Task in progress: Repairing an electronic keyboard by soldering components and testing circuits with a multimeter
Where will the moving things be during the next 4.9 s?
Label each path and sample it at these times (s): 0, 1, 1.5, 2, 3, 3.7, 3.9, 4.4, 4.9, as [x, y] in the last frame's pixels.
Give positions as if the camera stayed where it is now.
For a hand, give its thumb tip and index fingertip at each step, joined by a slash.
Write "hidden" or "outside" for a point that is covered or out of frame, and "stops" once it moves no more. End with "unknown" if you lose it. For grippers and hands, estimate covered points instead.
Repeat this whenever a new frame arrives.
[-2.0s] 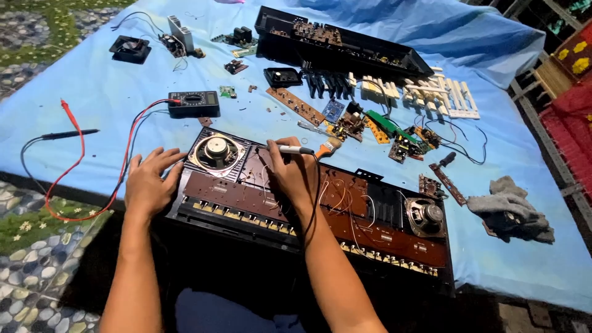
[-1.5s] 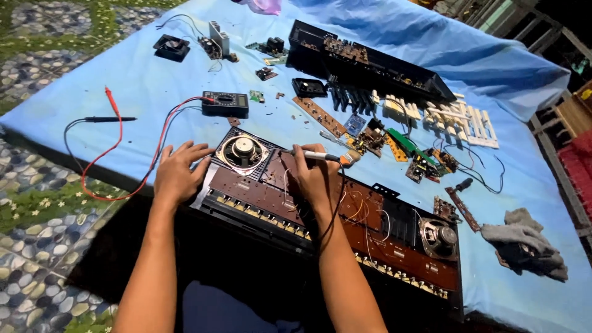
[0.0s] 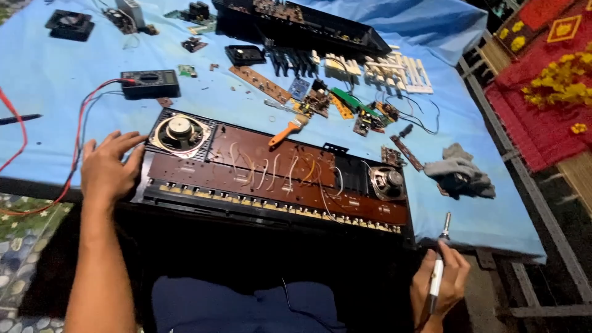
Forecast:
white and grey soldering iron: [438, 266] [428, 211] [424, 202] [424, 202] [424, 202] [424, 202] hidden hidden hidden
black digital multimeter: [150, 83] [150, 83] [150, 83] [150, 83] [150, 83] [150, 83] [150, 83] [157, 99] [156, 100]
red multimeter probe: [8, 104] [8, 104] [8, 104] [8, 104] [8, 104] [8, 104] [8, 104] [7, 106] outside
left hand: [141, 146]/[145, 142] [135, 153]/[137, 144] [131, 150]/[135, 141] [135, 151]/[139, 141] [156, 153]/[157, 145] [39, 138]/outside [29, 142]/outside [19, 139]/[16, 138] [8, 140]/[9, 140]
right hand: [432, 253]/[443, 245] [427, 218]/[424, 197] [438, 223]/[433, 195] [369, 290]/[369, 282] [331, 280]/[335, 269] [318, 227]/[314, 218] [256, 155]/[254, 151] [171, 95]/[167, 89] [164, 100]/[174, 96]

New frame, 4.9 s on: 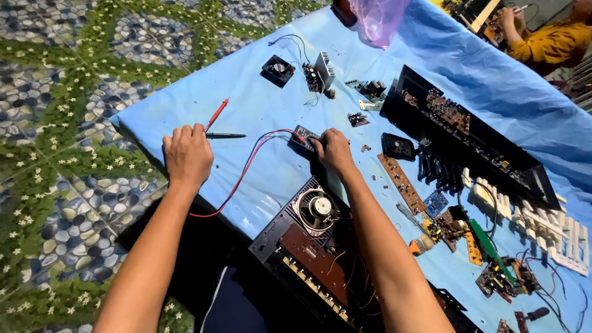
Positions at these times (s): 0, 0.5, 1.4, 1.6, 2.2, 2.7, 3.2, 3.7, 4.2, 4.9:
red multimeter probe: [216, 114] [216, 117] [300, 156] [316, 189] [353, 226] [318, 239] [336, 247] [331, 240] [371, 225] [357, 222]
black multimeter probe: [224, 136] [223, 138] [290, 197] [297, 212] [325, 271] [296, 277] [288, 283] [290, 292] [283, 254] [294, 229]
left hand: [202, 134]/[201, 132] [201, 137]/[200, 136] [283, 199]/[280, 205] [303, 230]/[290, 240] [334, 285]/[324, 264] [325, 279]/[322, 272] [312, 285]/[310, 274] [335, 290]/[325, 279] [303, 245]/[296, 251] [323, 218]/[309, 232]
right hand: [313, 143]/[322, 143] [305, 147]/[321, 141] [290, 202]/[285, 170] [306, 216]/[299, 204] [345, 258]/[343, 250] [323, 295]/[320, 268] [320, 296]/[326, 273] [320, 298]/[320, 280] [380, 253]/[382, 235] [362, 232]/[362, 227]

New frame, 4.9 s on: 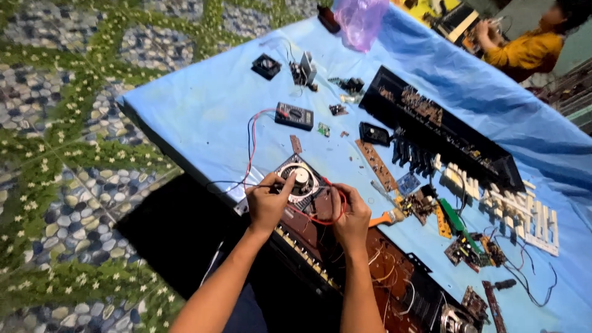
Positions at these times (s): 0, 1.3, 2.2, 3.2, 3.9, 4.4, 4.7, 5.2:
red multimeter probe: [331, 186] [321, 187] stops

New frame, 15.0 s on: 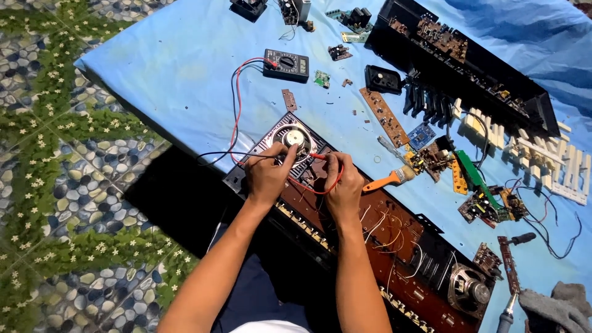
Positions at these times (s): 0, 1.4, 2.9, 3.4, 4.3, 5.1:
black digital multimeter: [286, 66] [286, 66] [286, 66] [344, 102] [370, 126] [370, 126]
red multimeter probe: [319, 156] [319, 157] [506, 71] outside [482, 305] [481, 303]
black multimeter probe: [272, 157] [273, 157] [360, 0] [420, 139] [468, 248] [457, 248]
left hand: [297, 146]/[288, 158] [297, 146]/[289, 159] outside/[391, 7] [571, 115]/[543, 125] [492, 263]/[474, 260] [476, 264]/[459, 262]
right hand: [331, 154]/[327, 158] [330, 155]/[327, 159] [551, 76]/[529, 73] outside [490, 317]/[488, 313] [489, 313]/[485, 309]

